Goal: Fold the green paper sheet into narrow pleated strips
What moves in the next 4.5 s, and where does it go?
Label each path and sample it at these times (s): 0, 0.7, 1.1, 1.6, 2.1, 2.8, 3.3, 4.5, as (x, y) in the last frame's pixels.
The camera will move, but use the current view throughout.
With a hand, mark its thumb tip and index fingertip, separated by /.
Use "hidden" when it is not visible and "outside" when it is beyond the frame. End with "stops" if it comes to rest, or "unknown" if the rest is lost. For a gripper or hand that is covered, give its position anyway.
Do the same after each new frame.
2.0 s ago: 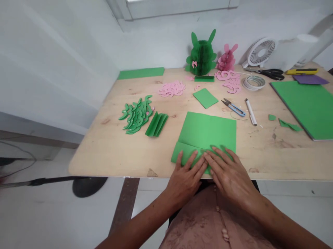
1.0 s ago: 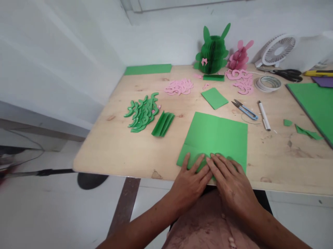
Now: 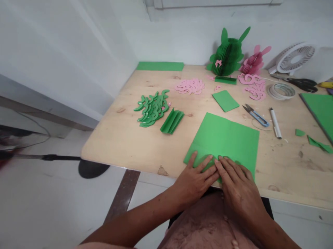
left hand: (213, 185)/(221, 173) (212, 185)/(221, 174) (213, 185)/(221, 173) (213, 184)/(221, 173) (212, 185)/(219, 174) (210, 186)/(217, 175) (210, 188)/(218, 174) (210, 198)/(214, 179)
right hand: (228, 181)/(216, 164) (228, 181)/(216, 164) (228, 181)/(215, 164) (229, 182)/(215, 164) (224, 180)/(213, 164) (219, 180)/(213, 162) (222, 179)/(214, 161) (222, 178)/(215, 161)

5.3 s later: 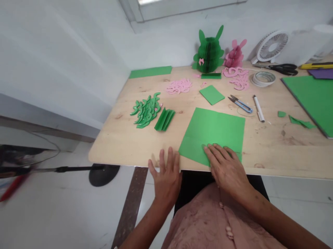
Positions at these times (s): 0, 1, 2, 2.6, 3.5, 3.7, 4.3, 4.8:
large creased green paper sheet: (215, 137) (215, 138) (201, 136) stops
left hand: (183, 171)/(182, 154) (181, 173)/(187, 153) (196, 157)/(196, 142) (195, 159)/(202, 151) (192, 161)/(201, 149) stops
right hand: (213, 163)/(205, 149) (212, 163)/(205, 149) (205, 162)/(201, 151) (207, 162)/(202, 151) (200, 172)/(195, 161) (204, 173)/(198, 162) (241, 178)/(234, 165) (207, 178)/(205, 162)

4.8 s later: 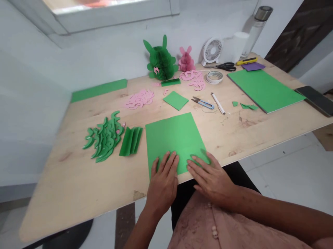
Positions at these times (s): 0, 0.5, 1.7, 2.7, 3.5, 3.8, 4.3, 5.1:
large creased green paper sheet: (174, 145) (177, 145) (184, 149) (191, 154) (191, 167) (186, 154) (181, 148) (182, 142)
left hand: (175, 174)/(180, 158) (175, 175)/(181, 159) (188, 185)/(191, 169) (159, 158)/(162, 164) (190, 190)/(198, 179) (163, 176)/(174, 166) (166, 179)/(170, 174) (195, 174)/(193, 157)
right hand: (194, 185)/(187, 169) (211, 145)/(202, 134) (200, 122)/(199, 119) (216, 134)/(205, 128) (218, 157)/(207, 154) (217, 163)/(207, 162) (212, 156)/(208, 156) (201, 142)/(206, 144)

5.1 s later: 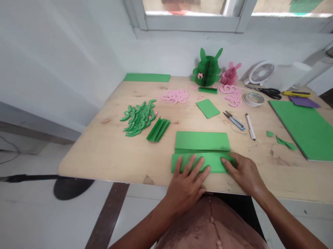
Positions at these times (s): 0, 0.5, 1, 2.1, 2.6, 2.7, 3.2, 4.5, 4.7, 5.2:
left hand: (206, 188)/(210, 171) (207, 185)/(210, 165) (206, 183)/(210, 164) (208, 182)/(207, 158) (206, 178)/(202, 155) stops
right hand: (222, 159)/(226, 163) (220, 162)/(216, 151) (214, 164)/(210, 153) (212, 163)/(208, 152) stops

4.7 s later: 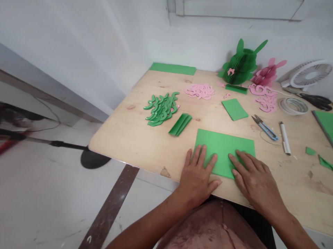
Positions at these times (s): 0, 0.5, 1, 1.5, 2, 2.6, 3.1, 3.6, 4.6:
right hand: (235, 170)/(230, 156) (235, 171)/(229, 157) (235, 170)/(229, 157) (235, 170)/(229, 157) (235, 170)/(228, 156) (234, 172)/(228, 157) (234, 172)/(227, 157) (233, 172)/(227, 157) (214, 183)/(216, 163)

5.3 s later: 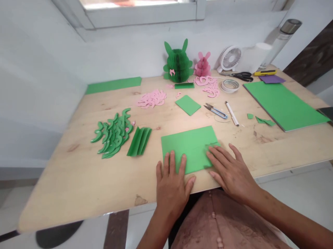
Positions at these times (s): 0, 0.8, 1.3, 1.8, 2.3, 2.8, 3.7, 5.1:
left hand: (190, 175)/(185, 157) (193, 176)/(185, 157) (195, 176)/(185, 156) (198, 178)/(190, 157) (204, 186)/(199, 165) (210, 194)/(200, 170) (182, 196)/(167, 179) (194, 166)/(191, 150)
right hand: (211, 170)/(205, 155) (196, 163)/(193, 150) (197, 162)/(192, 151) (198, 161)/(192, 151) (199, 161)/(193, 151) (199, 161)/(193, 151) (199, 161)/(193, 151) (203, 179)/(196, 167)

